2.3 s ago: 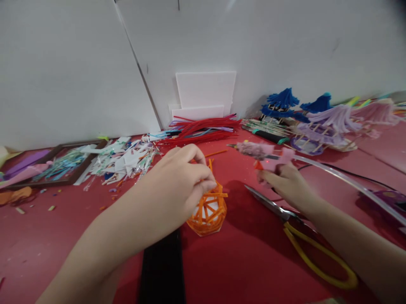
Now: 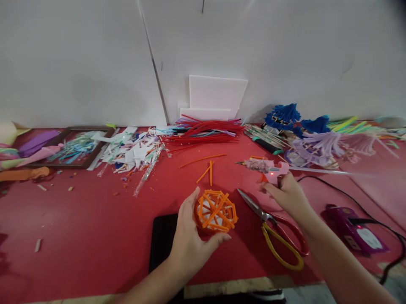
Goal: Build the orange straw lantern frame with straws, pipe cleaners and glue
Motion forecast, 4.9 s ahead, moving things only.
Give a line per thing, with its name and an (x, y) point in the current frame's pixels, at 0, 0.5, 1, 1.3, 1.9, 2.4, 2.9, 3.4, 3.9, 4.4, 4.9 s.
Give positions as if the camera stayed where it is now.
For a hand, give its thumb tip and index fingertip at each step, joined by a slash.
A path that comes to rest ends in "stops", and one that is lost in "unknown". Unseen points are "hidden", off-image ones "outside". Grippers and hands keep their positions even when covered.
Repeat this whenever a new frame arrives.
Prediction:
pink hot glue gun: hidden (281, 218) (274, 226) (272, 225) (274, 226) (259, 173) (253, 176) stops
short orange pipe cleaner: (211, 173) (211, 173) (211, 173) (211, 173) (211, 173) (211, 173) (216, 172) (228, 174) (226, 191) (223, 203) (222, 207)
left hand: (224, 231)/(197, 193) (216, 231)/(206, 198) (218, 233)/(209, 200) (218, 232)/(209, 200) (219, 233)/(208, 199) (190, 187)/(191, 181) (211, 176)/(209, 178) (212, 167)/(211, 170) (214, 184)/(209, 185) (208, 194)/(201, 194) (204, 198)/(189, 194)

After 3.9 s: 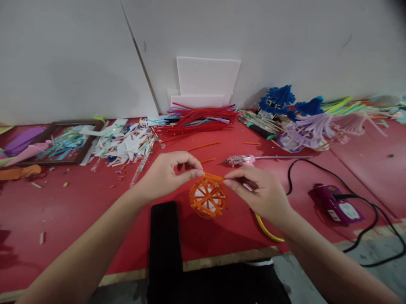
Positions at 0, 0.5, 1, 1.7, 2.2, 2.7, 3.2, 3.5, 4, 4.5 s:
pink hot glue gun: (243, 160) (243, 160) (243, 160) (243, 160) (243, 160) (243, 160) (245, 162) (247, 160) (272, 192) (277, 213)
short orange pipe cleaner: (214, 177) (212, 189) (210, 193) (211, 194) (211, 194) (210, 195) (215, 196) (218, 196) (221, 196) (222, 197)
left hand: (204, 171)/(200, 173) (199, 182)/(192, 182) (196, 186)/(181, 183) (196, 188)/(183, 181) (198, 186)/(193, 184) (198, 193)/(192, 187) (197, 188)/(196, 181) (216, 200)/(218, 195) stops
right hand: (227, 179)/(224, 180) (231, 194)/(232, 189) (229, 199)/(235, 196) (227, 200)/(234, 195) (223, 197)/(232, 196) (223, 194)/(233, 191) (251, 174)/(251, 166) (251, 172)/(253, 165) (262, 198)/(260, 194) (267, 216)/(259, 209)

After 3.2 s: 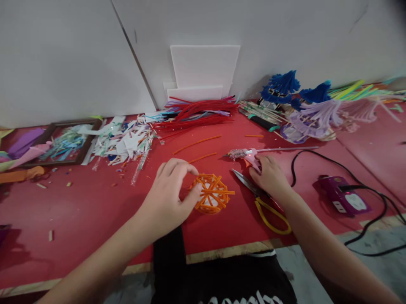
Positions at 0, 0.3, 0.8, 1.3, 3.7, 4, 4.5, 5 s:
pink hot glue gun: (246, 155) (248, 153) (274, 185) (279, 207) (255, 156) (250, 157) stops
short orange pipe cleaner: (214, 192) (217, 192) (221, 192) (222, 192) (223, 193) (215, 193) (211, 192) (212, 191)
left hand: (196, 184)/(196, 178) (216, 195)/(218, 190) (218, 194)/(219, 192) (218, 193)/(219, 193) (217, 190)/(218, 193) (206, 184)/(208, 171) (194, 185)/(189, 195) (195, 182)/(188, 195)
right hand: (252, 167)/(252, 159) (253, 165)/(254, 158) (264, 191)/(261, 188) (269, 210)/(261, 203) (259, 167)/(269, 171) (256, 162)/(259, 161) (232, 190)/(234, 198) (231, 191)/(235, 201)

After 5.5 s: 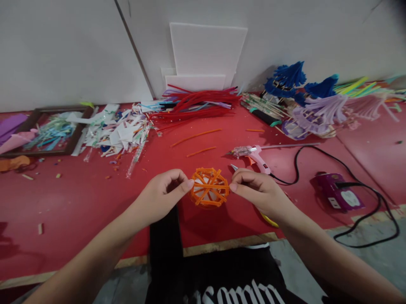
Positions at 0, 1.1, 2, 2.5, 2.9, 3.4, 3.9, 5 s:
orange lantern frame: (209, 187) (207, 183) (200, 176) (202, 183) (196, 184) (199, 184) stops
pink hot glue gun: (250, 153) (250, 153) (249, 152) (268, 150) (274, 174) (264, 194) (260, 192) (258, 188)
short orange pipe cleaner: (211, 186) (209, 181) (201, 174) (203, 178) (197, 180) (203, 180) hidden hidden
left hand: (194, 181)/(184, 192) (197, 198)/(184, 175) (204, 188)/(184, 164) (194, 193)/(187, 148) (183, 192)/(193, 156) (199, 185)/(204, 178) (203, 180)/(206, 182) (205, 179)/(206, 180)
right hand: (230, 185)/(236, 194) (230, 189)/(221, 186) (256, 161)/(255, 157) (258, 164)/(260, 165) (253, 178)/(255, 172) (248, 191)/(246, 189) stops

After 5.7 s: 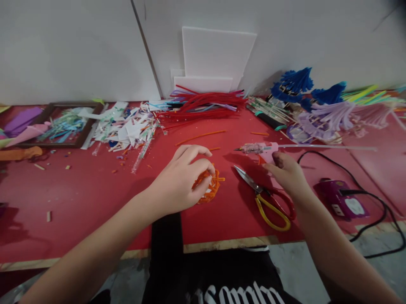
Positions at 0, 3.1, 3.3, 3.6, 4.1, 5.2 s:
left hand: (208, 174)/(211, 175) (165, 135)/(167, 131) (165, 136)/(168, 132) (164, 136)/(168, 132) (171, 132)/(176, 123) (208, 147)/(203, 143)
right hand: (262, 163)/(267, 160) (244, 159)/(239, 156) (244, 156)/(240, 155) unknown

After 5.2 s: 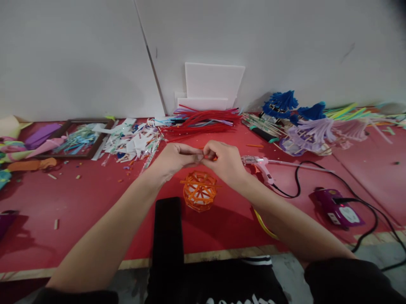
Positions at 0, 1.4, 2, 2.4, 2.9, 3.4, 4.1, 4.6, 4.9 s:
orange lantern frame: (200, 191) (200, 191) (207, 192) (211, 199) (212, 199) (213, 200) stops
pink hot glue gun: (259, 164) (264, 162) (260, 188) (260, 190) (259, 195) (260, 195) (260, 196) (254, 172) (253, 164)
short orange pipe cleaner: (200, 184) (200, 184) (206, 190) (212, 197) (214, 198) (214, 199) (216, 199) stops
left hand: (208, 158)/(203, 154) (183, 200)/(188, 165) (213, 215)/(191, 185) (208, 217)/(194, 185) (209, 216)/(205, 185) (208, 214)/(208, 190) (208, 213)/(208, 189) (214, 222)/(198, 184) (195, 172)/(192, 166)
right hand: (200, 159)/(205, 159) (262, 170)/(267, 167) (253, 198)/(249, 201) unknown

